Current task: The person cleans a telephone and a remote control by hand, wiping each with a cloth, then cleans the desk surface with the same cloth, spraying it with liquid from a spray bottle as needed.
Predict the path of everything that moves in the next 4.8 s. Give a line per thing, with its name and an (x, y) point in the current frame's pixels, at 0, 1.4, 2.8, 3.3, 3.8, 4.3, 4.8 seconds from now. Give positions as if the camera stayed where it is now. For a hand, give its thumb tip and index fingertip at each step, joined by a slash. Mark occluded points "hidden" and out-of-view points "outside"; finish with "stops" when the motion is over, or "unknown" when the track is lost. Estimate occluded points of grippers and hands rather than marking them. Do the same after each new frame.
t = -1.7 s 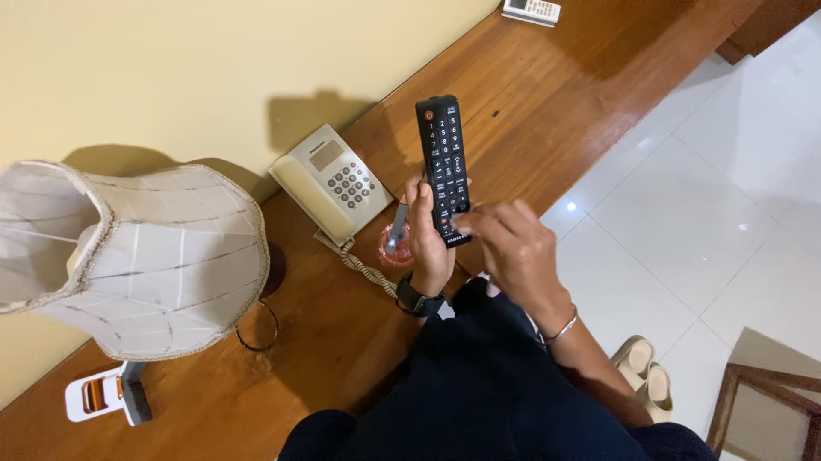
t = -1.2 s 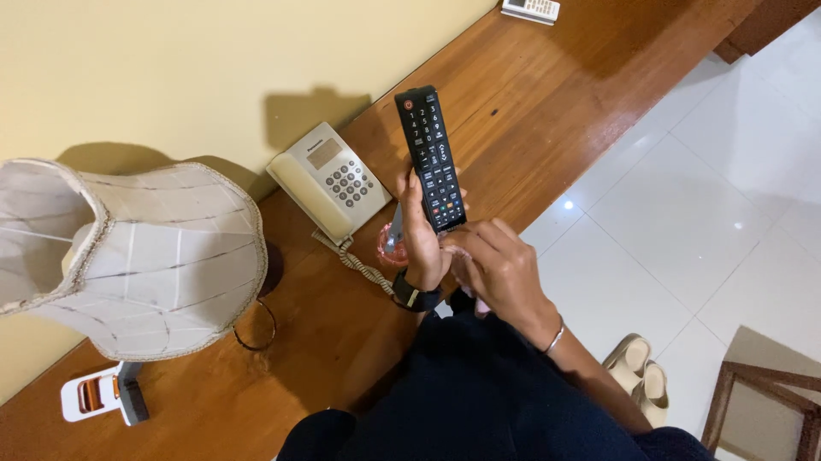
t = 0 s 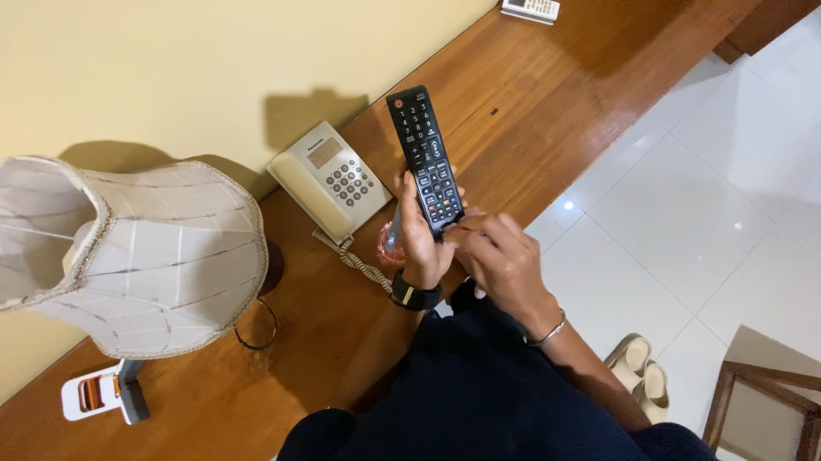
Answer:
black TV remote control: (425, 159) (485, 185) (494, 199) (499, 200) (472, 191) (478, 196) (459, 163)
pink cleaning cloth: (480, 289) (516, 173) (524, 150) (526, 235) (515, 232) (522, 173) (453, 206)
left hand: (404, 178)/(423, 158) (453, 191)/(479, 181) (469, 204)/(483, 184) (471, 208)/(477, 190) (446, 189)/(459, 168) (449, 198)/(473, 198) (423, 206)/(446, 208)
right hand: (461, 243)/(452, 234) (509, 162)/(509, 156) (509, 139)/(510, 131) (545, 123)/(507, 131) (500, 178)/(500, 161) (565, 144)/(556, 123) (415, 259)/(420, 254)

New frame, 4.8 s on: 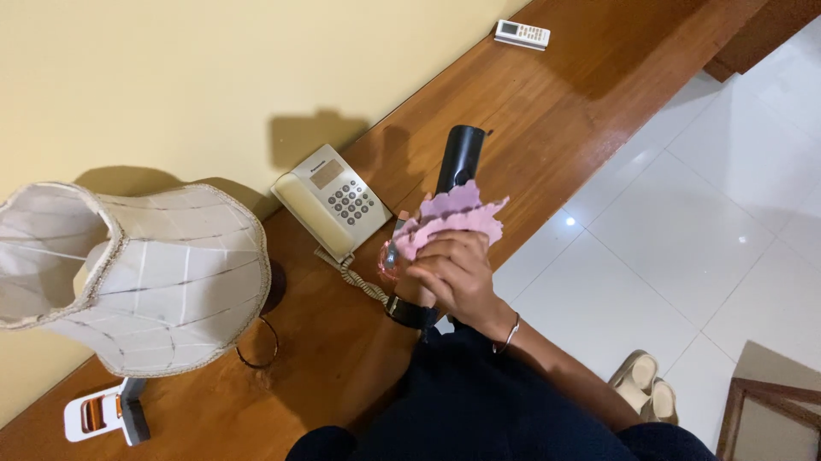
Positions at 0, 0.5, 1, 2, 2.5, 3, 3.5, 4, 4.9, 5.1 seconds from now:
black TV remote control: (455, 177) (454, 191) (454, 196) (473, 217) (494, 203) (486, 206) (457, 182) (413, 169) (414, 156) (416, 156)
pink cleaning cloth: (449, 218) (450, 186) (474, 187) (499, 153) (525, 183) (512, 197) (475, 236) (466, 250) (473, 263) (496, 245)
left hand: (422, 219)/(444, 221) (426, 207)/(456, 200) (430, 200)/(463, 194) (483, 225)/(473, 187) (499, 238)/(482, 190) (484, 224)/(471, 183) (455, 197)/(444, 167) (409, 181)/(401, 156) (420, 169)/(410, 144) (392, 173)/(396, 141)
right hand: (413, 269)/(418, 264) (431, 237)/(426, 225) (479, 198)/(480, 162) (490, 199)/(481, 180) (549, 150)/(520, 137) (530, 176)/(515, 143) (485, 214)/(479, 185) (459, 239)/(468, 201) (482, 235)/(478, 220) (512, 223)/(505, 207)

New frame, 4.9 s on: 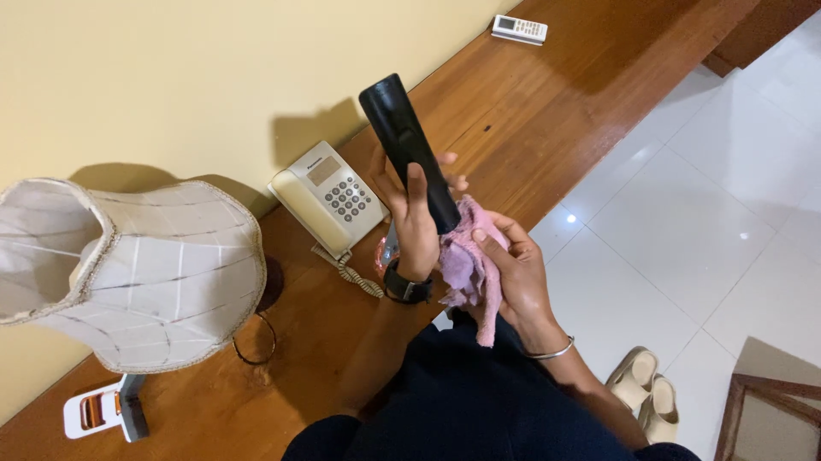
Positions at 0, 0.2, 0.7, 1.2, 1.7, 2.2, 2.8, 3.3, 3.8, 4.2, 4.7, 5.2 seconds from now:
black TV remote control: (409, 152) (412, 152) (432, 163) (427, 167) (430, 165) (421, 158) (444, 164) (437, 162) (454, 170) (437, 162) (430, 164) (426, 165)
pink cleaning cloth: (470, 260) (493, 242) (488, 231) (469, 229) (472, 222) (498, 224) (451, 204) (443, 242) (450, 191) (448, 242) (465, 218) (443, 237)
left hand: (415, 165)/(405, 140) (387, 170)/(391, 137) (411, 168)/(441, 162) (406, 169)/(438, 169) (414, 173)/(436, 173) (389, 171)/(414, 148) (417, 175)/(428, 140) (403, 176)/(441, 163) (418, 182)/(432, 147) (400, 179)/(421, 145) (396, 180)/(432, 162) (387, 186)/(428, 164)
right hand: (479, 232)/(475, 217) (508, 219)/(502, 203) (505, 224)/(513, 192) (457, 241)/(459, 226) (462, 236)/(464, 228) (518, 205)/(519, 182) (454, 231)/(450, 207) (452, 256)/(442, 240) (453, 212)/(449, 186) (452, 268)/(431, 239) (477, 240)/(462, 220) (447, 263)/(433, 238)

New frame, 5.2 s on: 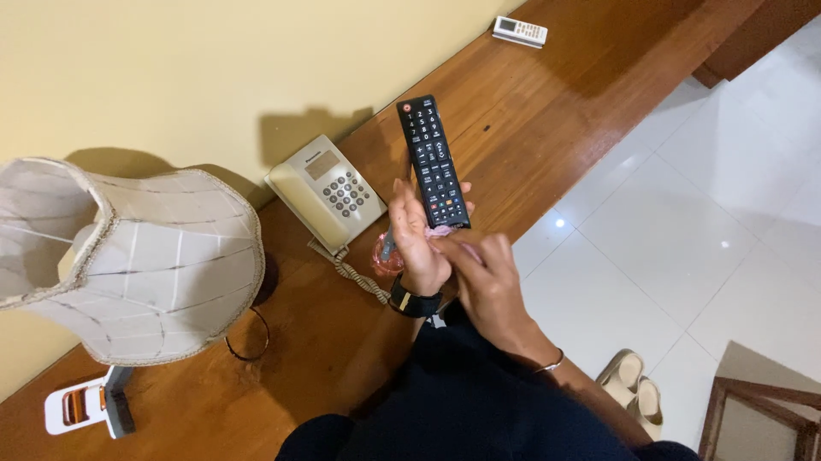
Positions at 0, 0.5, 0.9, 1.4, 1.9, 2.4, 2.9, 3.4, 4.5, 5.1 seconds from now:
black TV remote control: (432, 164) (426, 163) (425, 165) (456, 166) (449, 167) (471, 171) (473, 168) (485, 176) (465, 181) (458, 182)
pink cleaning cloth: (449, 237) (444, 237) (469, 234) (474, 214) (470, 221) (487, 215) (457, 227) (482, 206) (464, 209) (489, 176)
left hand: (393, 183)/(434, 163) (388, 184)/(431, 164) (393, 183)/(435, 159) (423, 178)/(447, 149) (419, 177)/(436, 143) (431, 183)/(451, 149) (427, 190)/(445, 149) (437, 193)/(457, 157) (425, 192)/(445, 157) (416, 192)/(438, 160)
right hand: (451, 263)/(439, 238) (452, 260)/(440, 238) (468, 256)/(457, 243) (491, 223)/(475, 206) (482, 236)/(469, 217) (497, 228)/(486, 211) (472, 243)/(459, 224) (488, 207)/(488, 199) (478, 209)/(467, 198) (488, 193)/(478, 184)

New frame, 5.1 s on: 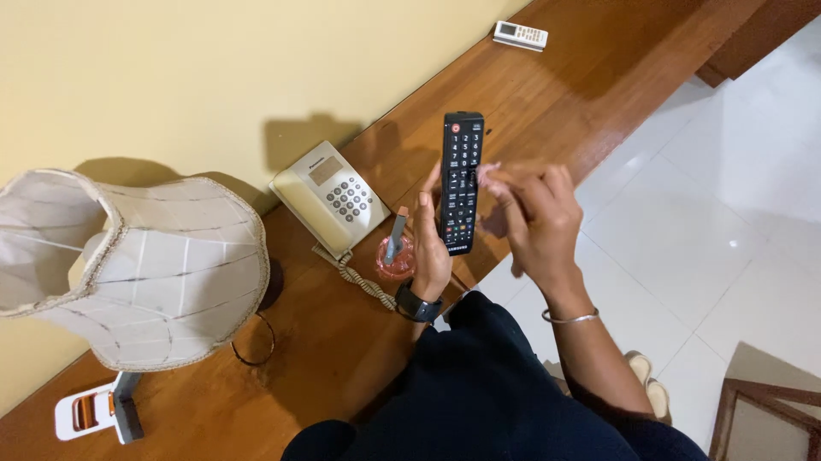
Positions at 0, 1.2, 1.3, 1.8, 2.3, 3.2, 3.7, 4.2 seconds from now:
black TV remote control: (459, 183) (479, 184) (479, 185) (495, 198) (496, 199) (475, 185) stops
pink cleaning cloth: (490, 177) (470, 200) (472, 210) (518, 153) (508, 161) (466, 233) (478, 185) (465, 188)
left hand: (417, 195)/(439, 162) (451, 208)/(457, 179) (449, 208)/(455, 179) (472, 218)/(478, 190) (473, 215)/(481, 186) (423, 209)/(454, 174) stops
right hand: (489, 194)/(479, 185) (479, 205)/(484, 192) (480, 210)/(481, 200) (518, 163)/(519, 147) (509, 170)/(507, 157) (461, 258)/(452, 236) (482, 205)/(478, 185) (475, 202)/(466, 188)

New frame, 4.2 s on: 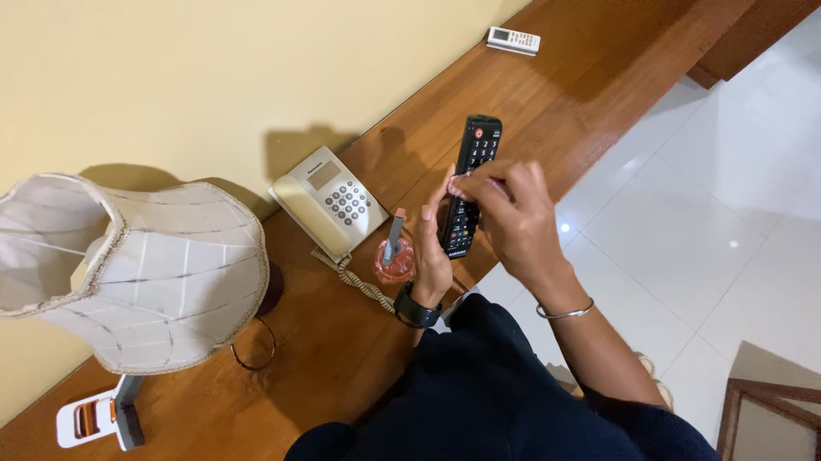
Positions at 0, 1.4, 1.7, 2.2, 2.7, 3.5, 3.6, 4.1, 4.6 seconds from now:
black TV remote control: (468, 190) (452, 179) (463, 180) stops
pink cleaning cloth: (458, 187) (464, 221) (452, 232) (483, 216) (479, 214) (489, 213) (489, 212) (491, 213) (500, 219)
left hand: (424, 207)/(448, 170) (408, 205)/(430, 167) (415, 206)/(437, 168) stops
right hand: (468, 201)/(459, 187) (455, 227)/(460, 216) (444, 232)/(448, 218) (467, 217)/(474, 203) (464, 215)/(470, 203) (468, 209)/(479, 204) (469, 208)/(482, 202) (470, 209)/(481, 203) (482, 207)/(499, 205)

